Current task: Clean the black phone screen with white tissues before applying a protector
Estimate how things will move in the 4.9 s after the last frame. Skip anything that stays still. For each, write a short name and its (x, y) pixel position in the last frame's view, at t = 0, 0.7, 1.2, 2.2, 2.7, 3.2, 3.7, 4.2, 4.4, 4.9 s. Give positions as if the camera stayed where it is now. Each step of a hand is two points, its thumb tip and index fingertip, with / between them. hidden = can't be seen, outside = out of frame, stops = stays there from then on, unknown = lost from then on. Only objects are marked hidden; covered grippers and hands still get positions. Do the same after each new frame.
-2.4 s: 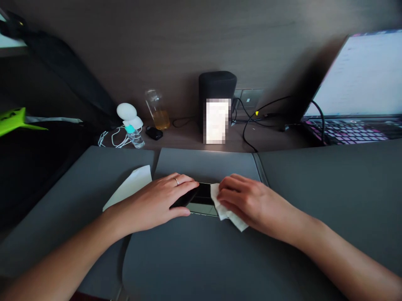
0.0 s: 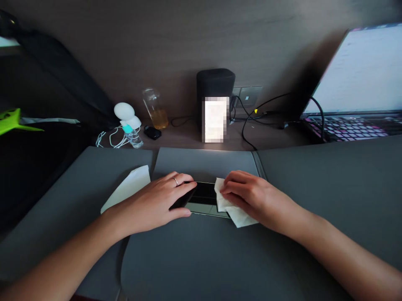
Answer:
black smartphone: (203, 198) (202, 198) (203, 199) (203, 199) (206, 178) (206, 166) (196, 167) (195, 166) (203, 167) (204, 168)
folded white tissue: (231, 207) (226, 216) (231, 206) (231, 218) (225, 186) (220, 173) (206, 175) (206, 174) (215, 171) (217, 171)
left hand: (189, 209)/(200, 185) (190, 210)/(200, 187) (189, 210)/(200, 186) (190, 212)/(197, 189) (197, 187)/(200, 173) (199, 176)/(203, 156) (196, 175)/(204, 156) (197, 175)/(202, 154) (196, 174)/(199, 153) (196, 175)/(199, 162)
right hand: (222, 200)/(219, 206) (220, 200)/(219, 208) (221, 200)/(220, 207) (224, 214)/(220, 209) (228, 192)/(220, 184) (222, 181)/(213, 173) (210, 195)/(203, 172) (209, 199)/(202, 172) (216, 185)/(208, 172) (220, 180)/(212, 170)

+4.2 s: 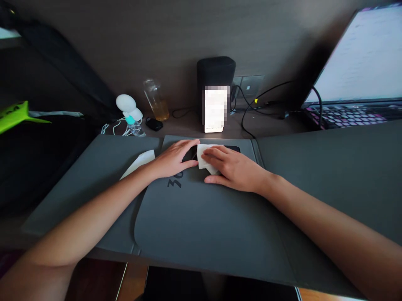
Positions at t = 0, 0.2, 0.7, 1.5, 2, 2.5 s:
black smartphone: (195, 153) (203, 153) (204, 154) (203, 154) (207, 153) (208, 154)
folded white tissue: (206, 159) (214, 157) (216, 156) (214, 156) (221, 153) (224, 155)
left hand: (198, 161)/(202, 142) (197, 160)/(199, 141) (197, 161)/(199, 149) (196, 161)/(199, 149) (197, 162)/(199, 150) (197, 161)/(200, 141)
right hand: (208, 180)/(202, 158) (215, 169)/(208, 158) (218, 164)/(212, 155) (220, 163)/(212, 159) (225, 162)/(220, 156) (225, 166)/(220, 155)

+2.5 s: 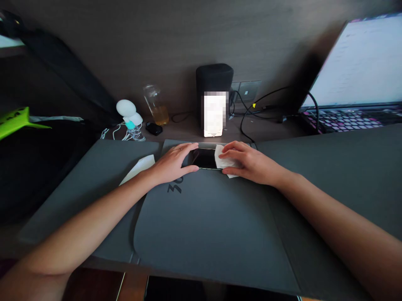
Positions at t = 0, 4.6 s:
right hand: (225, 171)/(219, 159) (252, 170)/(238, 162)

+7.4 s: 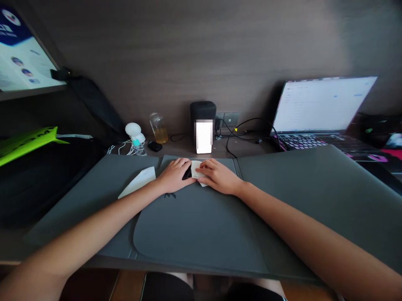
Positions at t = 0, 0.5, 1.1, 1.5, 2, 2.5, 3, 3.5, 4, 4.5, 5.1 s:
black smartphone: (189, 171) (186, 169) (192, 167) (191, 168) (190, 169) (199, 169) (193, 169) stops
folded white tissue: (198, 171) (195, 167) (201, 169) (200, 169) (198, 171) (215, 170) (203, 172) stops
left hand: (195, 177)/(194, 164) (190, 176)/(190, 156) (190, 174)/(193, 159) stops
right hand: (199, 179)/(195, 171) (198, 181)/(193, 170) (202, 175)/(198, 170) (203, 176)/(196, 170) (203, 175)/(197, 173) (216, 177)/(212, 170) (208, 177)/(201, 171) (206, 181)/(198, 169) (207, 178)/(199, 169) stops

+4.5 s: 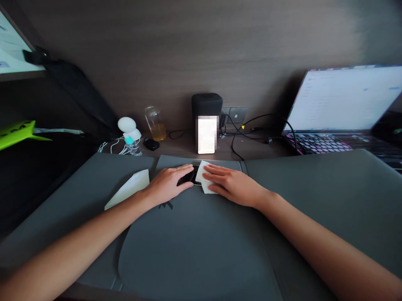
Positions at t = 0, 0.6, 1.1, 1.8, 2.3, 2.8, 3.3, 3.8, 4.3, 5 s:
right hand: (211, 188)/(201, 177) (209, 186)/(200, 178) (208, 188)/(198, 178) (211, 185)/(199, 178) (208, 188)/(197, 178) (208, 186)/(198, 176) (208, 186)/(196, 178) (209, 185)/(197, 178) (209, 185)/(197, 176) (218, 184)/(203, 182)

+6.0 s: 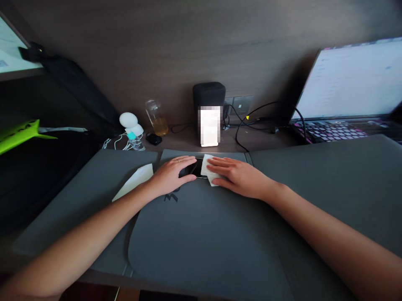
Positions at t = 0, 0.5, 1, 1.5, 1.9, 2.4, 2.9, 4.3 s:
folded white tissue: (210, 170) (201, 177) (209, 171) (210, 172) (216, 164) (219, 182) (225, 177) (219, 183)
right hand: (210, 186)/(202, 170) (207, 194)/(197, 174) (208, 190)/(200, 169) (211, 188)/(208, 178) (214, 183)/(212, 178) (216, 183)/(216, 181) (216, 177)/(215, 176) (217, 174)/(216, 177)

